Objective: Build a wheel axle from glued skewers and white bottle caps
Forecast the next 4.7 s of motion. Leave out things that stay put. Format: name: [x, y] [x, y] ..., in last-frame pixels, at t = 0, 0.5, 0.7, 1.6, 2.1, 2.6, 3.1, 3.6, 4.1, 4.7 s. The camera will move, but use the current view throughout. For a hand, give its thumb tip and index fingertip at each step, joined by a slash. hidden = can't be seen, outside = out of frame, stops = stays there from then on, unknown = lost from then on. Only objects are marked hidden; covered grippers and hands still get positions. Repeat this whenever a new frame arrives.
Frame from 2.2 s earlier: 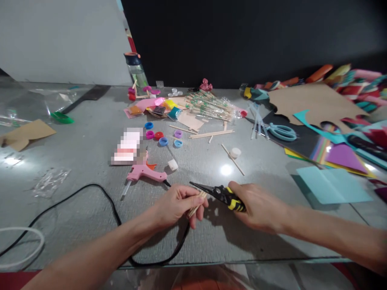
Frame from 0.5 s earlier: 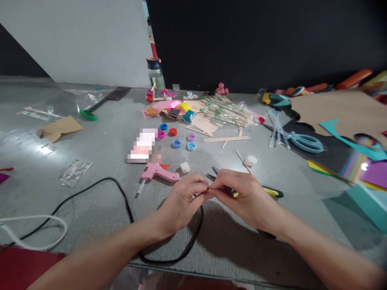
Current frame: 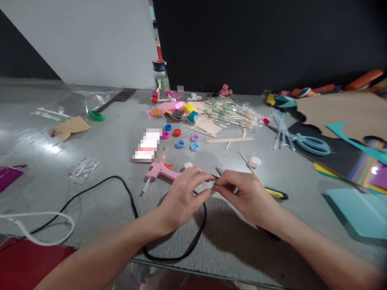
bunch of short wooden skewer pieces: [213, 188] [214, 191] [215, 187] [214, 191] [214, 182] [211, 182] [215, 178] [212, 180] stops
white bottle cap: [188, 166] [188, 168] [189, 169] [193, 173] hidden hidden hidden hidden hidden hidden
left hand: [211, 187]/[216, 182] [186, 169]/[191, 159] [181, 168]/[191, 162] [196, 176]/[195, 172] [217, 188]/[217, 189] [210, 186]/[210, 189] [214, 184]/[215, 194] [214, 185]/[213, 191] [208, 180]/[208, 190] [206, 180]/[205, 193]
right hand: [215, 186]/[217, 193] [215, 186]/[217, 192] [217, 181]/[217, 187] [218, 186]/[219, 192] [218, 182]/[219, 188] [213, 182]/[213, 189] [212, 180]/[212, 185] [214, 181]/[214, 189] [217, 178]/[217, 185] [215, 178]/[214, 187]

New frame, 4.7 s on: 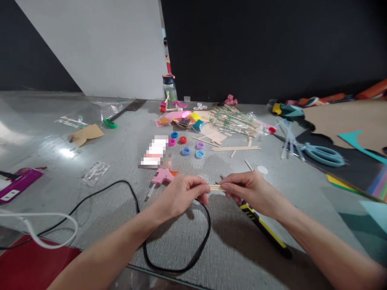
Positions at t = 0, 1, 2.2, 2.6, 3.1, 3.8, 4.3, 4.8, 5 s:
bunch of short wooden skewer pieces: [215, 188] [215, 183] [211, 180] [207, 181] [207, 182] [184, 159] [190, 163] [197, 172] [200, 176]
left hand: [210, 187]/[210, 201] [204, 189]/[205, 179] [219, 186]/[220, 190] [214, 181]/[220, 181] [213, 181]/[219, 182] [192, 160]/[194, 160] [195, 165]/[194, 168] [204, 175]/[202, 185] [205, 173]/[205, 177]
right hand: [220, 185]/[219, 195] [220, 183]/[227, 192] [218, 183]/[223, 197] [212, 188]/[217, 203] [212, 189]/[215, 205] [220, 172]/[224, 187] [206, 187]/[206, 177] [202, 179]/[202, 191] [205, 182]/[207, 194]

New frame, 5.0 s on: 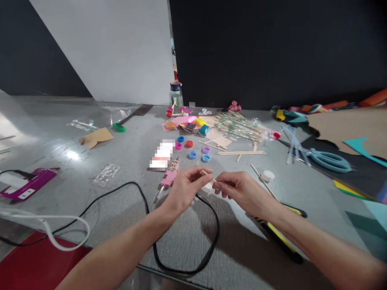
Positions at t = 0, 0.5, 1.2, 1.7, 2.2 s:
bunch of short wooden skewer pieces: [210, 178] [214, 184] [209, 182] [159, 161] [149, 159]
left hand: [215, 175]/[214, 179] [214, 177]/[214, 182] [210, 184]/[208, 192] [156, 169]/[159, 171] [148, 167]/[150, 171]
right hand: [214, 184]/[216, 196] [216, 186]/[221, 198] [214, 185]/[221, 194] [178, 170]/[186, 170] [178, 186]/[182, 186]

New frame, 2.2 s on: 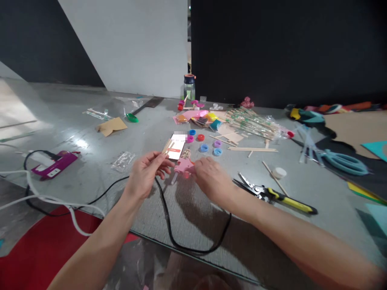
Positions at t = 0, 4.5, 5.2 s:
pink hot glue gun: [184, 167] [260, 208] [248, 203]
bunch of short wooden skewer pieces: [168, 147] [215, 197] [217, 195]
left hand: [168, 154]/[168, 158] [213, 197]/[205, 206] [214, 195]/[212, 202]
right hand: [192, 174]/[195, 175] [273, 219]/[260, 219] [272, 219]/[255, 216]

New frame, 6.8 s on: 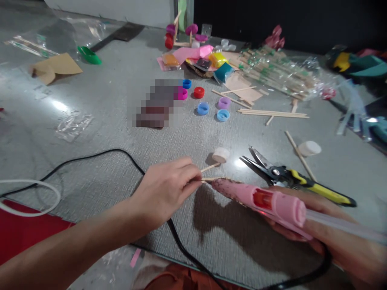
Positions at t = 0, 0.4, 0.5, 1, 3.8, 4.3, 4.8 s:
pink hot glue gun: [266, 201] [264, 202] [267, 202] [270, 201] hidden [281, 203] [291, 201]

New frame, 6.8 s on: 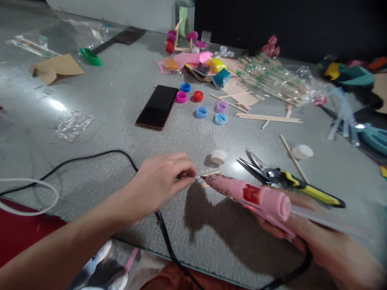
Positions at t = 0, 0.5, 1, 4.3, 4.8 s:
pink hot glue gun: [255, 197] [250, 198] [252, 197] [275, 189] [276, 189]
right hand: [269, 212]/[265, 226] [267, 208]/[255, 224] [268, 205]/[255, 216] [293, 206]/[285, 204] [298, 206]/[282, 191]

